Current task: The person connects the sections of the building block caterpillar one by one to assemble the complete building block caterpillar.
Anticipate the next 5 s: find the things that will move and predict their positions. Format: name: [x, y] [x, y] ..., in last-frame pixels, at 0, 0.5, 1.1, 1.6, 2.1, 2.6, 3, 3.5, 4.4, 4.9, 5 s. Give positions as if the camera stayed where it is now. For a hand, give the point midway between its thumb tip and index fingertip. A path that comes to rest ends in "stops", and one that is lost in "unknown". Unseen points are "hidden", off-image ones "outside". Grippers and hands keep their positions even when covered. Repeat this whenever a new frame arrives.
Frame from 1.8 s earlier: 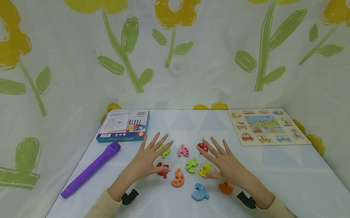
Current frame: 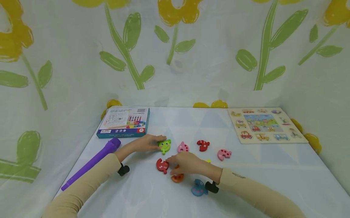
red caterpillar block: [162, 166] [162, 166] [162, 166] [163, 165] [164, 160] stops
right hand: [167, 170] [162, 170] [163, 172] [164, 170] [165, 164] [165, 160] [166, 159] [166, 159] [172, 161] [177, 171] [178, 172]

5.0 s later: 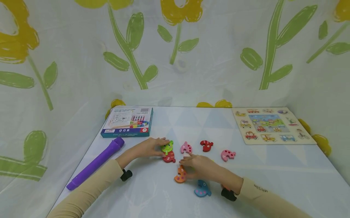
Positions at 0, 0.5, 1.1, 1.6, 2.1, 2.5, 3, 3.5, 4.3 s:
light orange caterpillar block with red dots: [180, 176] [181, 175] [180, 176] [179, 174] [177, 171] [175, 167] [174, 165] stops
right hand: [181, 173] [180, 175] [179, 175] [178, 173] [176, 170] [174, 166] stops

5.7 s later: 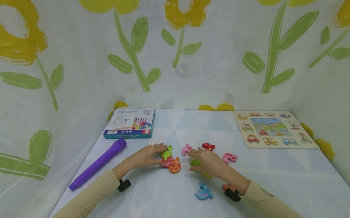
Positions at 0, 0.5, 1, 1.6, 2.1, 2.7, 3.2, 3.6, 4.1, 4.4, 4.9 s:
pink caterpillar block with red dots: [188, 150] [188, 150] [188, 150] [188, 151] [188, 151] [186, 152] [184, 154] [183, 156] [180, 158] stops
right hand: [187, 163] [192, 159] [191, 153] [188, 153] [187, 153] [185, 154] [183, 156] [183, 157] [179, 160] stops

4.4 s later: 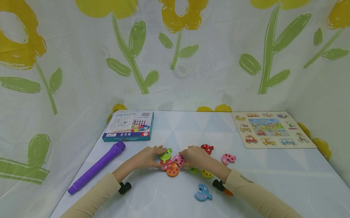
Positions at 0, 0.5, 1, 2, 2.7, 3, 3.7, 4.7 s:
green striped caterpillar block: [194, 170] [194, 170] [194, 170] [194, 170] [194, 166] [193, 164] [193, 159] [194, 161]
right hand: [178, 162] [179, 163] [180, 161] [190, 161] [188, 170] [186, 166] [187, 161] [197, 165]

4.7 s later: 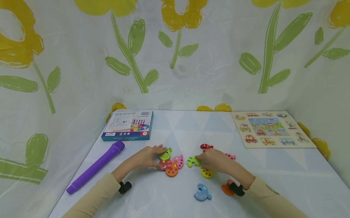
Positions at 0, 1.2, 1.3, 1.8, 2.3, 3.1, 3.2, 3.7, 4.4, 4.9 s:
green striped caterpillar block: [194, 161] [193, 162] [193, 162] [189, 157] [186, 153] [183, 154] stops
right hand: [197, 165] [192, 165] [192, 165] [189, 159] [185, 156] [182, 157] [182, 157] [182, 158] [186, 159] [192, 160]

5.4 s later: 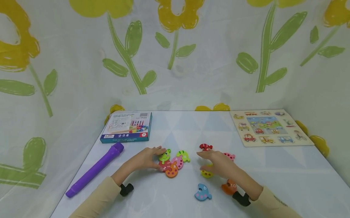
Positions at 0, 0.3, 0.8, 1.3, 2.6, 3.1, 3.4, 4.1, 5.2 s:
blue caterpillar block with pink dots: [202, 193] [202, 193] [202, 193] [202, 193] [200, 183] [196, 171] [194, 166] [191, 163] [189, 163]
right hand: [197, 163] [201, 170] [203, 182] [203, 194] [199, 185] [195, 172] [193, 167] [190, 164] [189, 165]

